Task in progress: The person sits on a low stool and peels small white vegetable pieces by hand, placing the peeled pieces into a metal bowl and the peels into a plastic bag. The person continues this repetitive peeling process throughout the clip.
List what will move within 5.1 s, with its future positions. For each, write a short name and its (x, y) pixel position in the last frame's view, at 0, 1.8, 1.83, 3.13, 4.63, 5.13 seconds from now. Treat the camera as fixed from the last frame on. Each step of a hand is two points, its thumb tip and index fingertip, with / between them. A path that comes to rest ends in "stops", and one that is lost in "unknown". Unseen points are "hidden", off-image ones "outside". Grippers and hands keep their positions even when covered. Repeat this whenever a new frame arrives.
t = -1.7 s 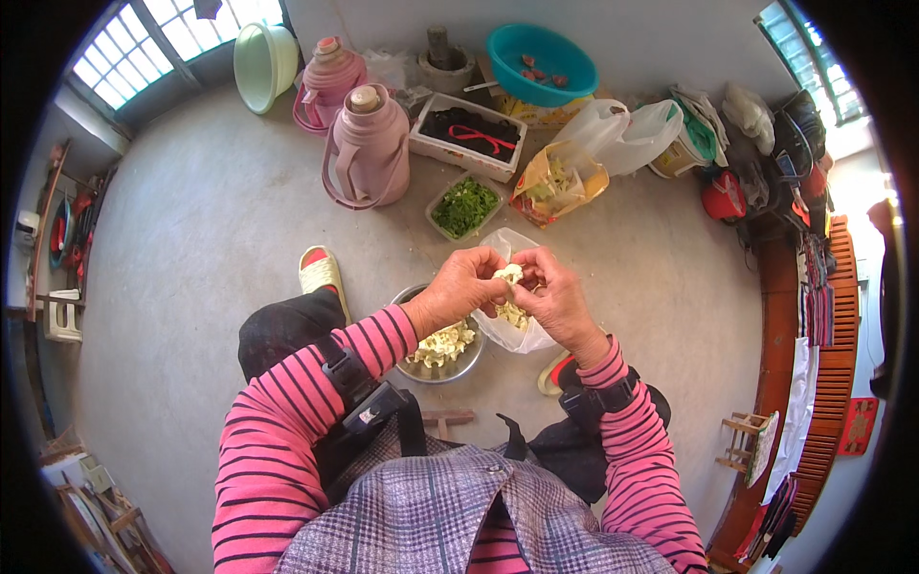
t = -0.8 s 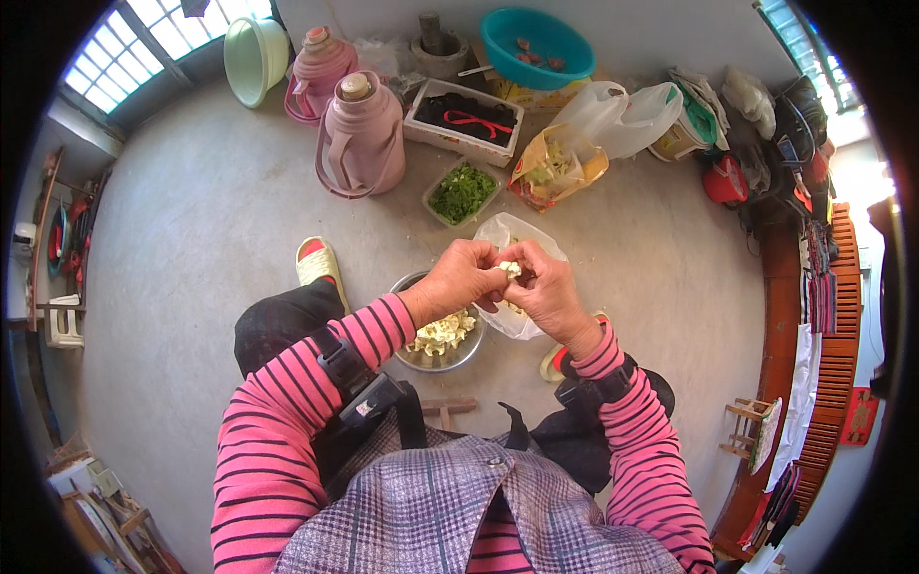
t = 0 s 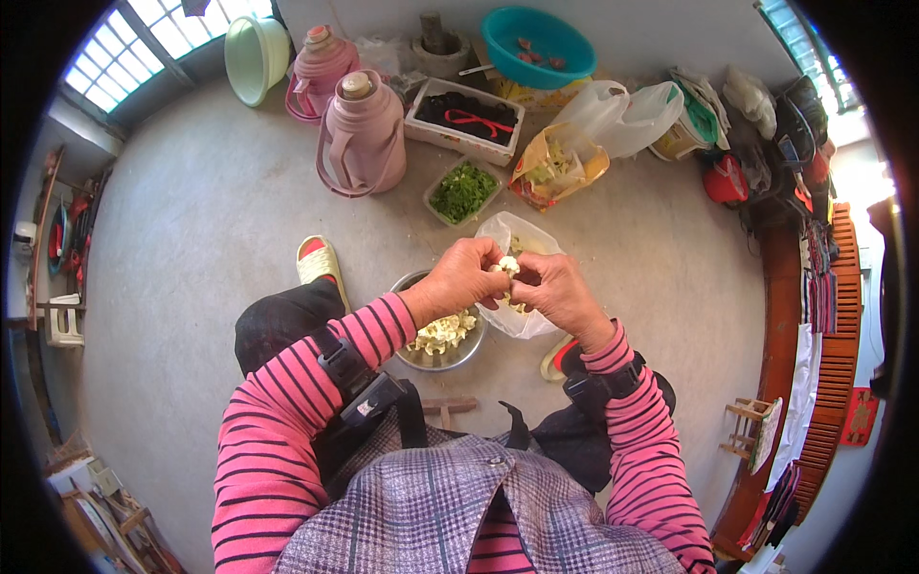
small cauliflower floret: (507, 267) (515, 257) (515, 257) (529, 251) (469, 319) (470, 307)
left hand: (508, 281)/(505, 271) (511, 277)/(504, 267) (510, 278)/(504, 267) (490, 280)/(487, 271) (466, 312)/(463, 312) (463, 308)/(465, 298)
right hand: (512, 289)/(514, 286) (517, 274)/(515, 269) (516, 274)/(515, 270) (526, 267)/(520, 268) (475, 328)/(477, 330) (476, 319)/(475, 326)

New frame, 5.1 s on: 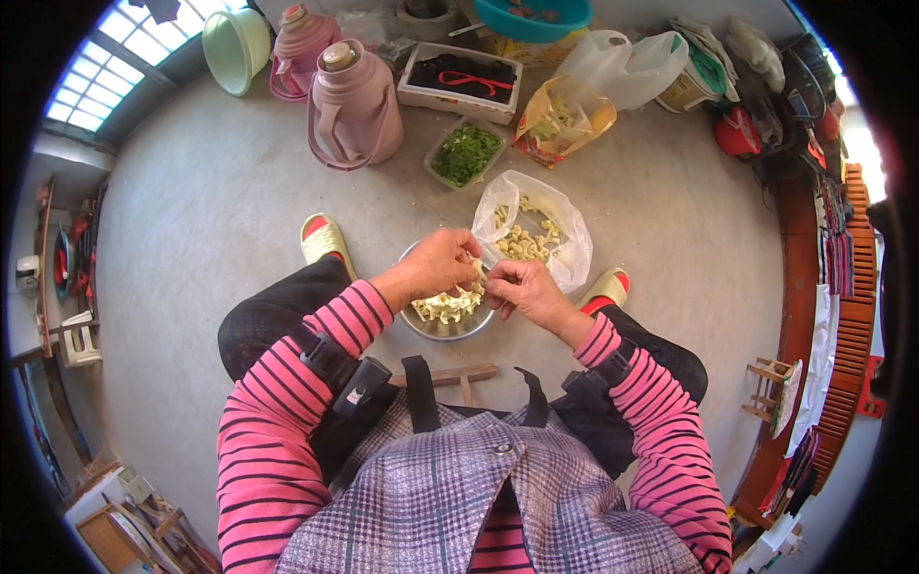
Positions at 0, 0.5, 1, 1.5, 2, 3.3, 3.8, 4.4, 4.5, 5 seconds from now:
long-stemmed cauliflower piece: hidden hidden hidden hidden hidden hidden (538, 241) (535, 218) (533, 214) (540, 225)
left hand: (474, 274)/(475, 264) (471, 270)/(468, 257) (495, 243)/(476, 249) (501, 254)/(485, 254) (496, 277)/(481, 273) (500, 282)/(488, 273) (498, 273)/(482, 263) (487, 247)/(487, 221) (506, 236)/(506, 203) (529, 220)/(530, 221)
right hand: (488, 285)/(487, 292) (489, 286)/(488, 290) (481, 300)/(486, 305) (510, 280)/(511, 282) (536, 261)/(535, 254) (543, 245)/(531, 243) (545, 238)/(532, 237) (556, 223)/(537, 219) (560, 222)/(538, 218) (569, 243)/(558, 223)

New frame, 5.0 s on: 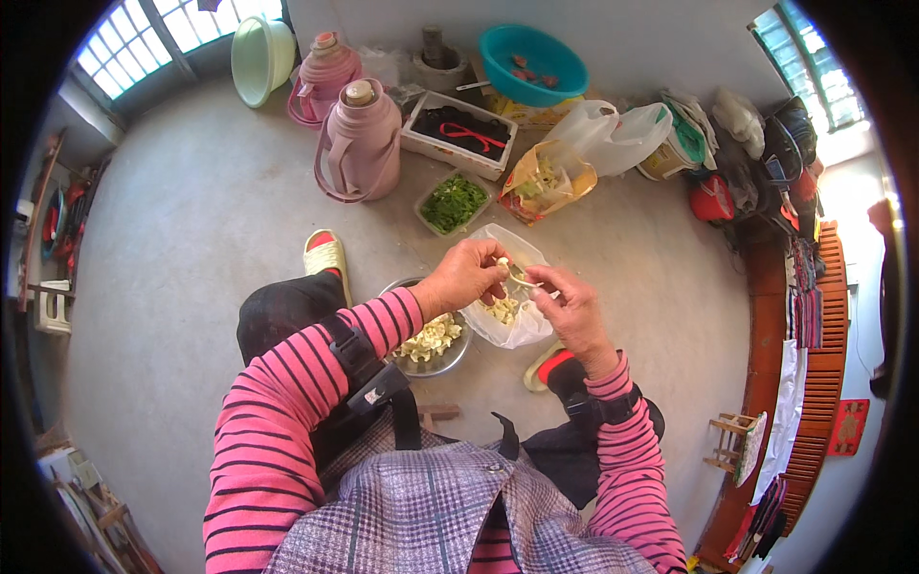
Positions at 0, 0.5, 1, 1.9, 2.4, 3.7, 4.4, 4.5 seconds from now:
left hand: (506, 268)/(507, 269) (506, 249)/(506, 272) (513, 261)/(511, 271) (511, 280)/(513, 288) (506, 285)/(507, 290) (511, 292)/(506, 299) (513, 282)/(508, 286) (512, 273)/(507, 278)
right hand: (540, 290)/(532, 272) (544, 280)/(537, 279) (540, 283)/(535, 277) (530, 287)/(526, 276) (525, 291)/(521, 281) (524, 284)/(530, 280) (521, 272)/(526, 269) (521, 272)/(526, 266)

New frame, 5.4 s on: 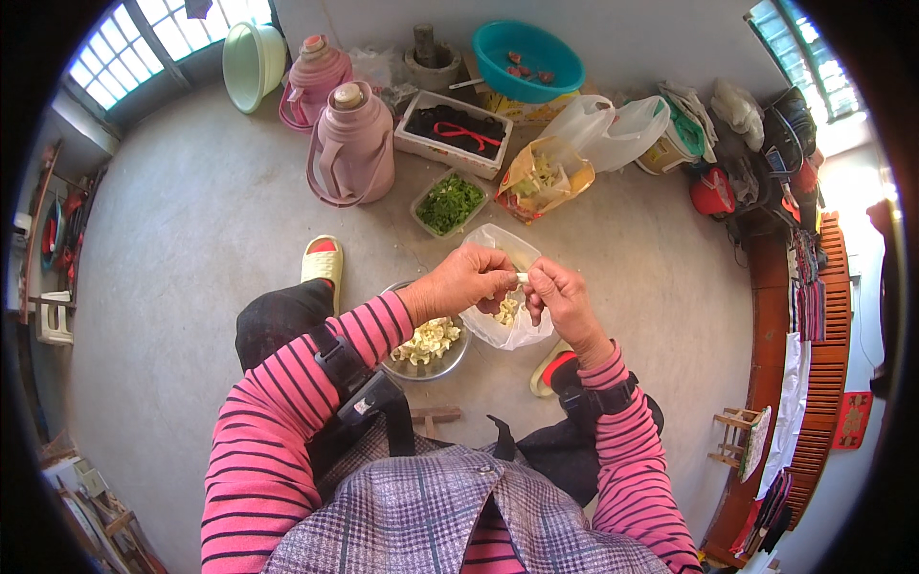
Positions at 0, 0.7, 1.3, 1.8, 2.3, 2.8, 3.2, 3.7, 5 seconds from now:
long-stemmed cauliflower piece: (518, 278) (521, 281) (516, 278) (501, 279) (485, 280) hidden hidden hidden hidden
small cauliflower peel scrap: hidden hidden (545, 269) (532, 275) (520, 277) (511, 280) (511, 275) (568, 191) hidden
left hand: (514, 276)/(509, 291) (519, 278)/(512, 298) (511, 275)/(514, 290) (503, 271)/(510, 279) (480, 286)/(480, 292) (439, 307)/(433, 310) (442, 312)/(438, 307) (454, 327)/(450, 314) (440, 340)/(448, 322)
right hand: (530, 272)/(530, 293) (541, 269)/(534, 291) (557, 260)/(541, 272) (541, 263)/(523, 271) (531, 269)/(510, 271) (518, 277)/(503, 276) (519, 274)/(514, 278) (568, 196)/(567, 195) (499, 323)/(496, 320)

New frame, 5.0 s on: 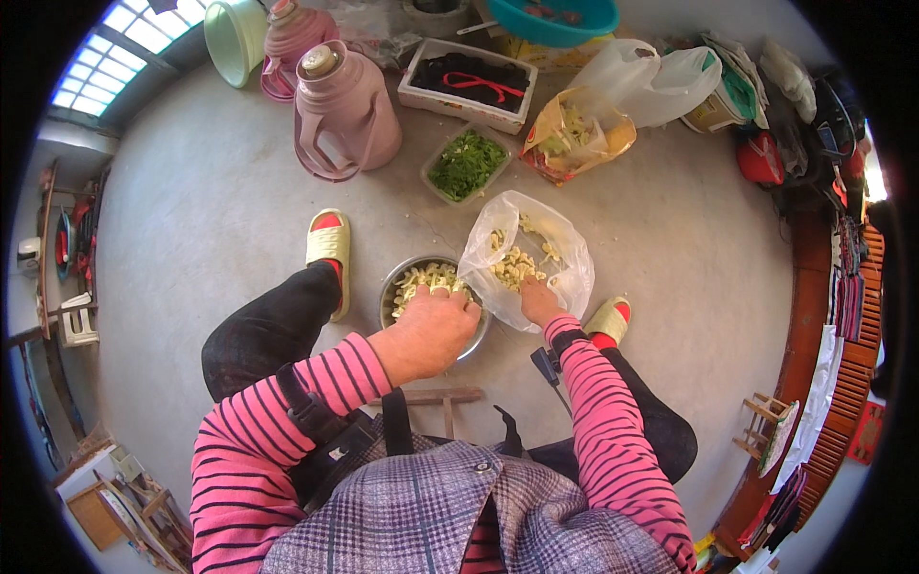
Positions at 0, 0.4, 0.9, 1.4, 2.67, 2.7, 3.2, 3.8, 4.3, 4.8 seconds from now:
slender cauliflower piece: hidden hidden (517, 273) (524, 275) (522, 276) (522, 276) (522, 286) (518, 295) (515, 295) (514, 303)
left hand: (449, 338)/(458, 317) (460, 323)/(461, 307) (506, 286)/(504, 254) (519, 280)/(522, 292) (507, 276)/(507, 298) (507, 276)/(507, 299) (510, 285)/(504, 308) (506, 295)/(498, 317) (506, 294)/(495, 314) (504, 306)/(494, 326)
right hand: (526, 296)/(523, 291) (541, 268)/(532, 267) (557, 273)/(532, 271) (544, 287)/(536, 261) (549, 278)/(550, 274) (545, 281)/(546, 277) (532, 294)/(538, 289) (533, 300)/(547, 304) (529, 304)/(538, 306) (522, 313)/(532, 318)

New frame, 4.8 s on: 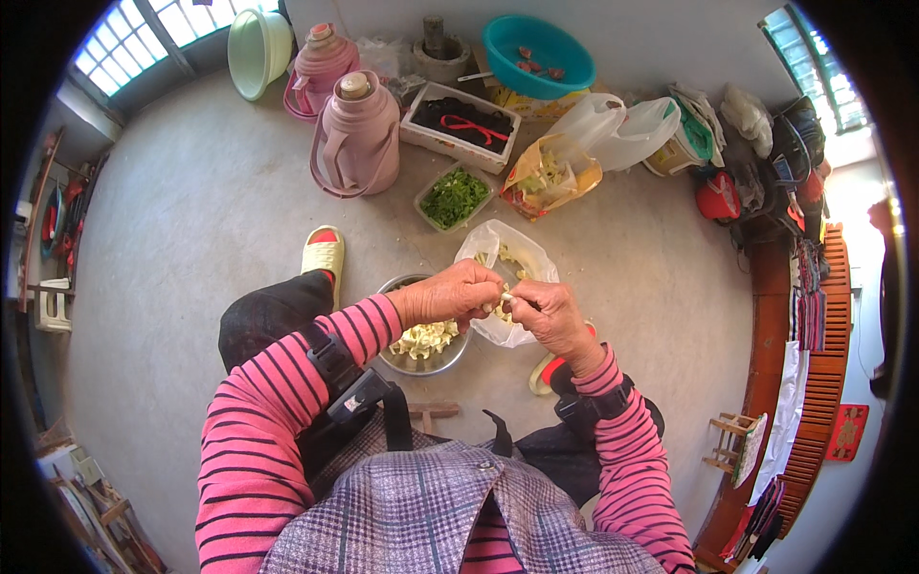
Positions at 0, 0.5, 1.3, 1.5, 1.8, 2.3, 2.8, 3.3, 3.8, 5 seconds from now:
slender cauliflower piece: (505, 296) (506, 289) (507, 273) (506, 276) (509, 278) (509, 277) (510, 270) (509, 263) (487, 279) (482, 265)
left hand: (498, 297)/(489, 314) (499, 285)/(492, 305) (501, 279)/(500, 281) (499, 279)/(499, 283) (502, 282)/(501, 289) (504, 280)/(504, 287) (504, 272)/(508, 284) (508, 263)/(516, 272) (483, 274)/(486, 281) (481, 254)/(486, 256)
right hand: (512, 303)/(519, 311) (517, 297)/(510, 308) (529, 275)/(519, 278) (523, 286)/(521, 267) (522, 285)/(522, 271) (521, 282)/(524, 275) (522, 276)/(526, 271) (529, 268)/(528, 265) (529, 268)/(527, 272) (511, 284)/(509, 281)

